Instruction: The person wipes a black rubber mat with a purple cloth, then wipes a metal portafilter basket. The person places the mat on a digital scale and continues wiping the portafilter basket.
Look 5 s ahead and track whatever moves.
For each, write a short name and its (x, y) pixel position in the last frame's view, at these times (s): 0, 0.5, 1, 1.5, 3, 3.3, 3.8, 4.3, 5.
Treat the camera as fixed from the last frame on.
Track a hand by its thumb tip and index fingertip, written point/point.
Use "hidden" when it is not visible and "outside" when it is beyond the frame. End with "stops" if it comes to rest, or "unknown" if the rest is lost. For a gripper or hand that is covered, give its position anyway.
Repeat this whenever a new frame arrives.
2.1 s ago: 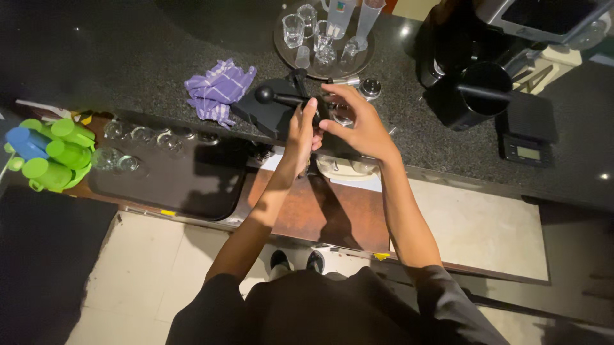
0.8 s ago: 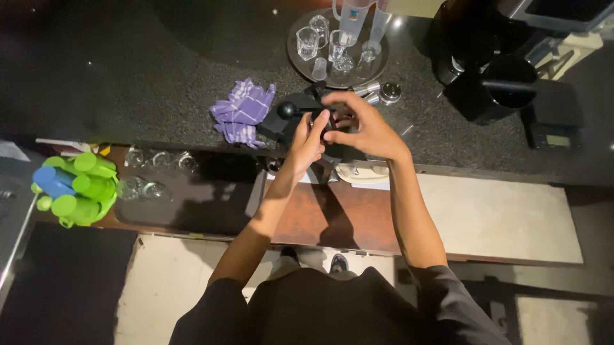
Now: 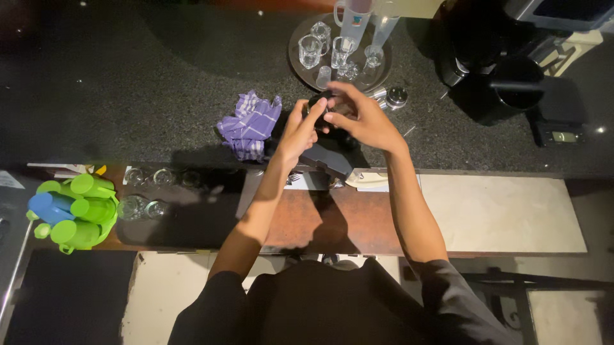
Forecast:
right hand: (327, 123)/(325, 89) (332, 120)/(332, 86) (333, 123)/(331, 86) (331, 112)/(332, 93) (357, 91)/(341, 74) (351, 95)/(342, 77) (328, 130)/(330, 96) (333, 124)/(338, 89) (335, 120)/(334, 91)

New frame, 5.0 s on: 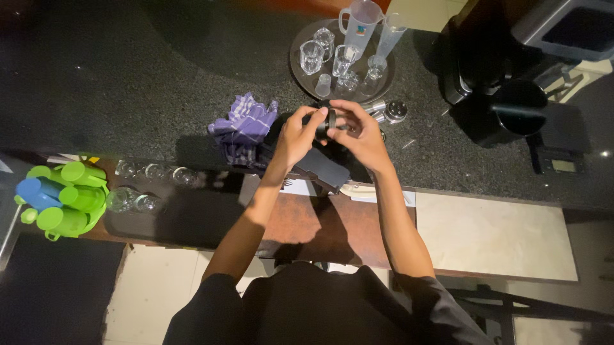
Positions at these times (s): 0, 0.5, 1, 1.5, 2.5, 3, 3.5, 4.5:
black and steel round coffee tamper body: (320, 123) (321, 121) (319, 124) (318, 127) (319, 125) (311, 115) (304, 115) (298, 122)
left hand: (322, 110)/(320, 117) (321, 109)/(319, 119) (320, 111)/(319, 123) (318, 111)/(318, 123) (321, 111)/(317, 118) (302, 102)/(307, 104) (293, 101)/(305, 102) (303, 113)/(303, 103)
right hand: (331, 133)/(331, 103) (323, 134)/(326, 107) (329, 129)/(334, 106) (329, 134)/(337, 118) (341, 119)/(333, 107) (327, 130)/(328, 118) (320, 170)/(307, 148) (344, 119)/(335, 110)

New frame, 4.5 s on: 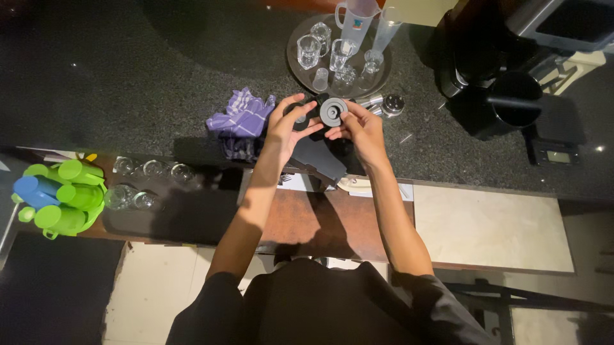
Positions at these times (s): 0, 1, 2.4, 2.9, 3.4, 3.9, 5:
black and steel round coffee tamper body: (298, 116) (401, 134) (345, 111) (235, 113) (214, 105) (248, 105) (366, 132)
black round screw-on tamper cap: (333, 112) (425, 143) hidden (417, 148) stops
purple checked cloth: (242, 119) (242, 119) (242, 119) (247, 104) (252, 88) (292, 126) (362, 131)
left hand: (302, 107)/(302, 97) (400, 118)/(408, 118) (335, 96)/(349, 84) (212, 103)/(227, 84) (215, 109)/(212, 88) (223, 95)/(259, 112) (371, 145)/(367, 122)
right hand: (344, 112)/(335, 104) (434, 143)/(430, 140) (394, 120)/(393, 113) (256, 135)/(240, 106) (262, 89)/(268, 82) (304, 114)/(301, 99) (389, 143)/(395, 114)

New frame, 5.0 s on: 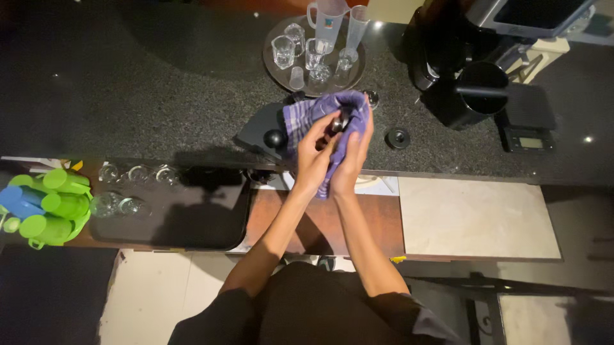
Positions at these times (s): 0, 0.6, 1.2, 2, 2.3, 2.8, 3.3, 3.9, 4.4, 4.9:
black and steel round coffee tamper body: (338, 125) (335, 124) (327, 123) (324, 132) (323, 134) (320, 136) (311, 137) (305, 138) stops
purple checked cloth: (331, 123) (325, 137) (328, 148) (328, 159) (336, 158) (335, 158) (328, 158) (320, 155) stops
left hand: (343, 137)/(338, 115) (340, 138)/(330, 117) (331, 139)/(318, 117) (322, 145)/(316, 124) (320, 148)/(315, 126) (312, 149)/(313, 128) (298, 148)/(307, 132) (294, 150)/(299, 133) (294, 150)/(297, 130) (302, 153)/(298, 131)
right hand: (356, 132)/(362, 105) (349, 144)/(353, 120) (341, 159)/(344, 135) (339, 159)/(340, 142) (341, 150)/(342, 136) (338, 156)/(338, 141) (328, 163)/(326, 148) (320, 165)/(316, 151) stops

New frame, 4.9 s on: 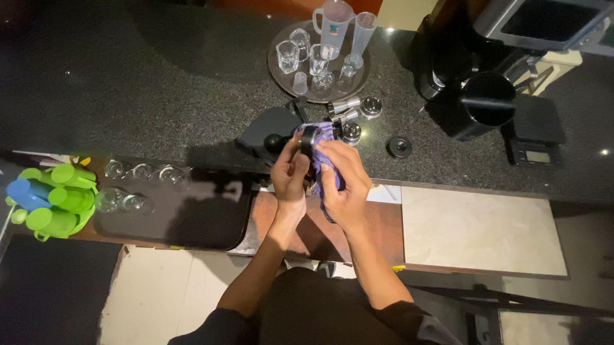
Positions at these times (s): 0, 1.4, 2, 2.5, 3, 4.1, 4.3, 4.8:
black and steel round coffee tamper body: (309, 142) (318, 152) (323, 155) (324, 155) (321, 153) (316, 148) stops
purple checked cloth: (322, 155) (330, 165) (333, 170) (334, 171) (332, 176) (326, 175) (328, 166) (321, 176)
left hand: (304, 156)/(302, 133) (316, 162)/(311, 142) (319, 165)/(315, 144) (320, 166)/(315, 143) (317, 167)/(312, 142) (316, 164)/(307, 138) (317, 166)/(307, 142) (313, 165)/(304, 145)
right hand: (325, 167)/(322, 151) (338, 160)/(336, 150) (342, 157)/(342, 144) (344, 157)/(342, 145) (343, 160)/(340, 148) (326, 181)/(330, 168) (328, 178)/(332, 166) (324, 177)/(324, 164)

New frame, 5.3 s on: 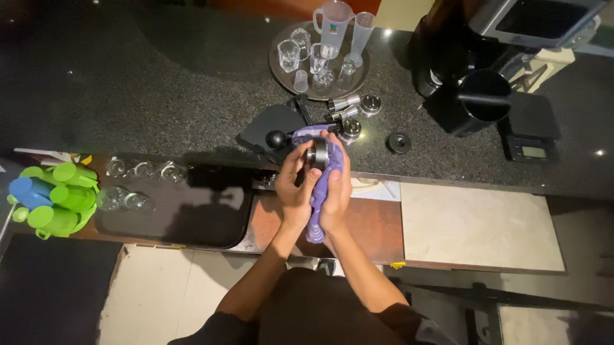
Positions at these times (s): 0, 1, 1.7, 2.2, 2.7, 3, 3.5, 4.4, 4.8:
black and steel round coffee tamper body: (319, 153) (336, 162) (337, 169) (336, 171) (334, 171) (338, 167) (341, 158) (396, 173) (419, 175)
purple checked cloth: (323, 177) (329, 183) (335, 192) (337, 201) (337, 194) (339, 192) (336, 179) (354, 175) (371, 180)
left hand: (318, 171)/(307, 146) (335, 177)/(327, 152) (341, 187)/(338, 154) (348, 191)/(334, 154) (347, 188)/(333, 154) (342, 181)/(334, 150) (336, 175)/(335, 142) (399, 184)/(400, 156) (426, 188)/(422, 154)
right hand: (337, 170)/(332, 140) (352, 171)/(352, 141) (366, 144)/(342, 144) (361, 146)/(340, 155) (364, 153)/(352, 151) (364, 154)/(352, 149) (357, 168)/(367, 145) (428, 160)/(399, 158) (445, 170)/(424, 157)

